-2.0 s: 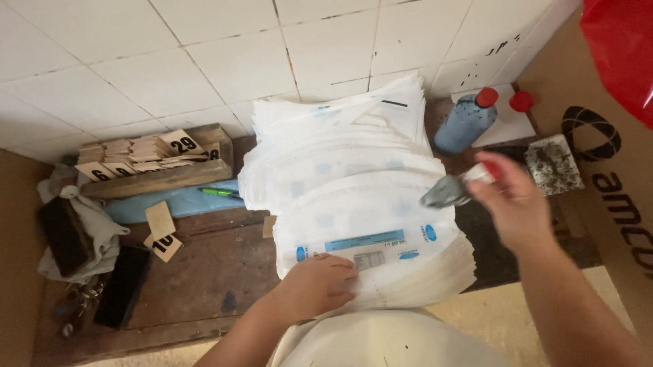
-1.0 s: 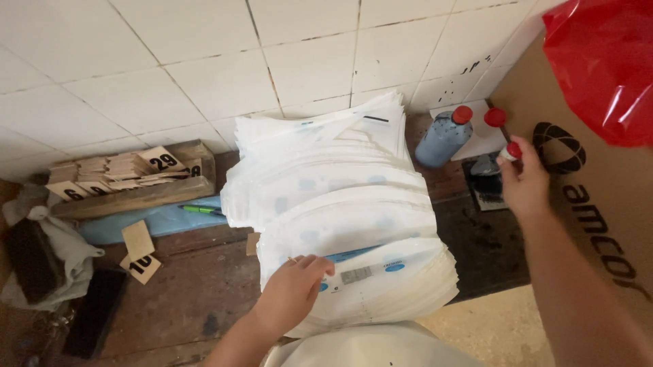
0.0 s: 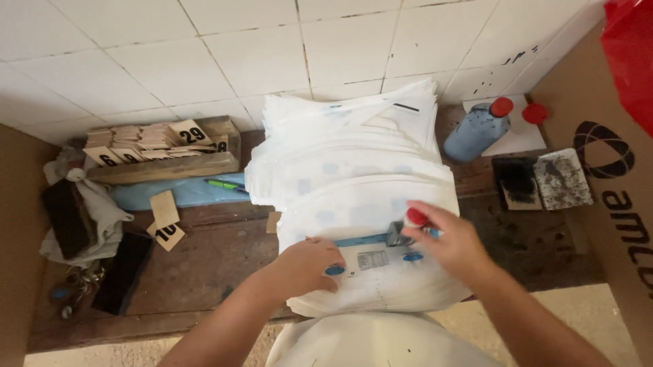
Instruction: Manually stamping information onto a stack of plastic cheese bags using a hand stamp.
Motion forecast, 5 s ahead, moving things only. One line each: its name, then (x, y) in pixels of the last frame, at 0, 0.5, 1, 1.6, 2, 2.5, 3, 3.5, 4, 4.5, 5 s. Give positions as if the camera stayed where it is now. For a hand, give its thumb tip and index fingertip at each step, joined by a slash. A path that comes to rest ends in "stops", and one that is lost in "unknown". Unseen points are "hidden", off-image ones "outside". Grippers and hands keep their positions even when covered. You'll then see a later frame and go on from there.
hand stamp with red knob: (406, 226) (475, 221) (402, 242) (455, 220) (401, 238) (533, 158) (536, 160) (560, 148) (444, 237) (465, 228) (406, 241)
left hand: (337, 289)/(341, 268) (336, 265)/(334, 268) (330, 220)/(334, 209) (346, 264)/(344, 260) (339, 216)/(335, 212) (341, 225)/(342, 217) (319, 206)/(330, 185) (347, 283)/(351, 271) (344, 245)/(340, 250) (342, 244)/(339, 248) (356, 293)/(366, 268)
right hand: (406, 234)/(412, 207) (490, 225)/(504, 194) (400, 245)/(405, 225) (460, 228)/(480, 193) (399, 241)/(401, 218) (540, 162)/(564, 136) (539, 160)/(554, 140) (570, 147)/(598, 130) (449, 249)/(464, 217) (476, 235)/(494, 206) (402, 245)/(406, 226)

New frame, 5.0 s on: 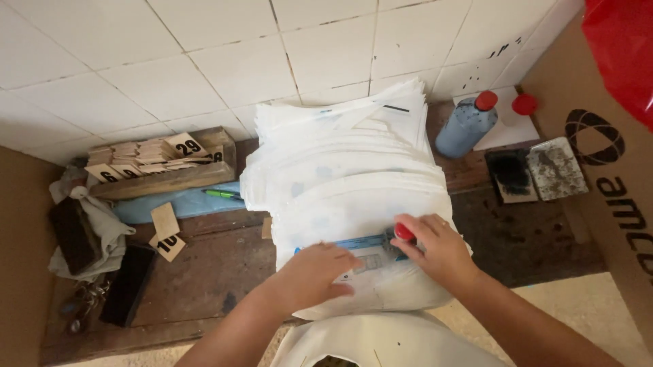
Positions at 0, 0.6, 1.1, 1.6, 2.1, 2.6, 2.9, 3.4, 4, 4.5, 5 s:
hand stamp with red knob: (398, 238) (475, 219) (400, 241) (493, 163) (525, 151) (534, 141) (504, 186) (401, 251) (462, 217) (399, 251) (492, 177)
left hand: (352, 292)/(361, 267) (333, 255)/(338, 252) (316, 206)/(313, 188) (346, 299)/(354, 280) (337, 273)/(339, 265) (350, 262)/(333, 269) (360, 261)/(326, 255) (335, 228)/(333, 197) (329, 271)/(329, 276) (320, 222)/(308, 204) (332, 275)/(329, 275)
right hand: (395, 242)/(397, 223) (492, 221)/(505, 193) (398, 244)/(397, 223) (498, 167)/(513, 139) (530, 150)/(541, 129) (538, 141)/(555, 118) (524, 188)/(532, 156) (399, 252)/(397, 232) (476, 219)/(483, 192) (394, 256)/(399, 236) (500, 183)/(515, 151)

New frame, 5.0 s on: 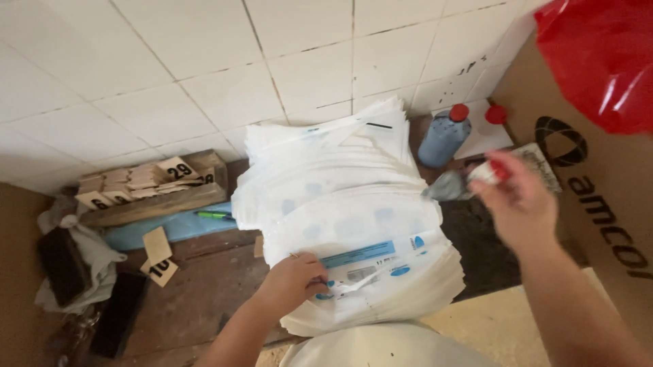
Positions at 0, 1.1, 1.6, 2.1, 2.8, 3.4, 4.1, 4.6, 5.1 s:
hand stamp with red knob: (466, 180) (525, 137) (386, 257) (445, 231) (399, 229) (508, 156) (517, 145) (389, 260) (438, 219)
left hand: (325, 286)/(322, 287) (333, 295)/(338, 269) (308, 296)/(316, 282) (328, 282)/(323, 277) (327, 297)/(340, 282) (323, 262)/(324, 263) (333, 294)/(341, 269) (315, 309)/(326, 287) (324, 284)/(323, 280)
right hand: (473, 185)/(484, 155) (538, 135)/(556, 118) (381, 262)/(385, 242) (456, 239)/(467, 207) (394, 233)/(397, 209) (512, 155)/(520, 133) (521, 144)/(541, 123) (384, 263)/(385, 245) (446, 223)/(458, 193)

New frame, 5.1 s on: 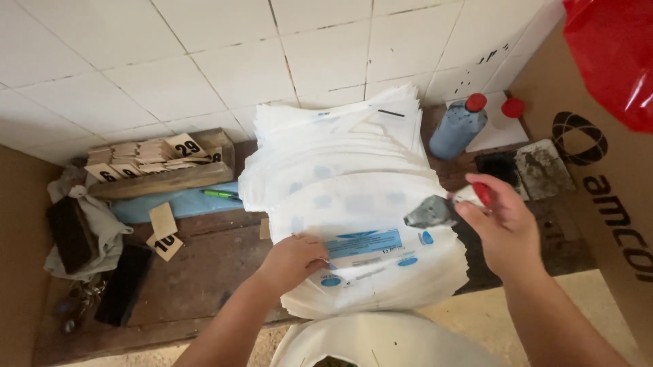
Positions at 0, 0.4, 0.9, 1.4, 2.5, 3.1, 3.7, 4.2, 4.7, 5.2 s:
hand stamp with red knob: (449, 206) (396, 249) (466, 180) (518, 150) (399, 229) (407, 232) (484, 159) (516, 151) (511, 151) (518, 149)
left hand: (327, 265)/(326, 262) (290, 208)/(283, 188) (323, 269)/(324, 266) (311, 223)/(312, 227) (320, 280)/(327, 263) (312, 221)/(315, 222) (330, 289)/(339, 271) (332, 288)/(335, 271) (347, 301)/(355, 277) (339, 269)/(336, 263)
right hand: (457, 210)/(472, 181) (393, 251)/(392, 232) (471, 184)/(484, 155) (520, 150)/(530, 129) (396, 235)/(396, 211) (408, 238)/(406, 215) (489, 159)/(501, 137) (518, 152)/(524, 134) (514, 149)/(519, 131) (531, 144)/(549, 129)

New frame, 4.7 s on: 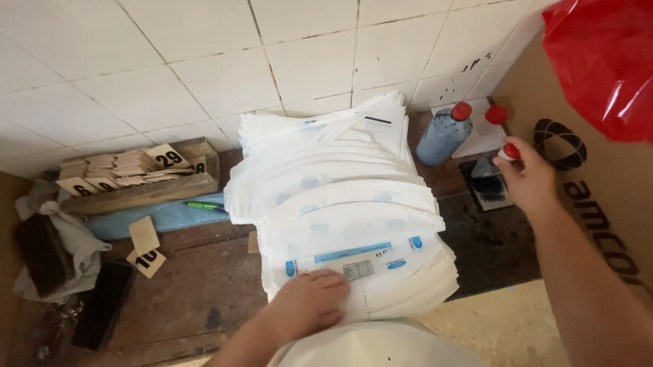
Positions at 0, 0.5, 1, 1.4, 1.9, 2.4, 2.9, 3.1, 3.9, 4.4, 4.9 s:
hand stamp with red knob: (496, 161) (504, 161) (455, 236) (431, 239) (426, 232) (386, 234) (516, 154) (507, 157) (509, 160) (392, 239) (519, 166)
left hand: (339, 316)/(346, 290) (330, 284)/(327, 277) (350, 260)/(317, 268) (336, 244)/(320, 260) (337, 231)/(313, 242) (344, 244)/(353, 227) (333, 288)/(340, 273) (338, 272)/(338, 270) (344, 249)/(331, 204) (341, 282)/(348, 260) (338, 272)/(336, 281)
right hand: (499, 160)/(503, 142) (516, 157)/(533, 141) (466, 240)/(477, 211) (434, 249)/(445, 218) (431, 237)/(441, 209) (381, 238)/(388, 215) (519, 155)/(535, 132) (510, 157)/(516, 136) (522, 156)/(541, 135) (390, 245)/(392, 221) (529, 166)/(546, 144)

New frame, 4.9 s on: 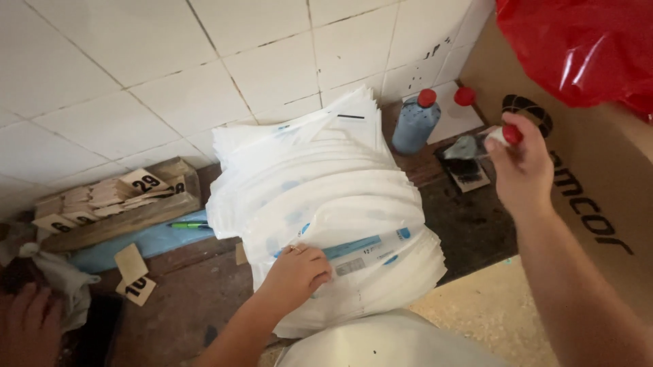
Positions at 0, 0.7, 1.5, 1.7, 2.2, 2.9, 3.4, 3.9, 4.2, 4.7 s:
hand stamp with red knob: (484, 143) (469, 140) (376, 247) (383, 218) (477, 191) hidden hidden (457, 215) (457, 215) hidden
left hand: (327, 272)/(327, 281) (321, 258)/(323, 262) (299, 223)/(304, 213) (328, 288)/(342, 275) (330, 289)/(336, 270) (251, 241)/(226, 220) (261, 261)/(236, 245) (262, 264)/(238, 239) (253, 273)/(236, 247) (253, 270)/(239, 251)
right hand: (492, 141)/(506, 118) (471, 141)/(476, 122) (369, 252)/(366, 232) (380, 223)/(379, 199) (496, 181)/(498, 163) (429, 202)/(437, 173) (405, 213)/(403, 200) (360, 257)/(345, 237) (313, 248)/(291, 236) (276, 257)/(240, 243)

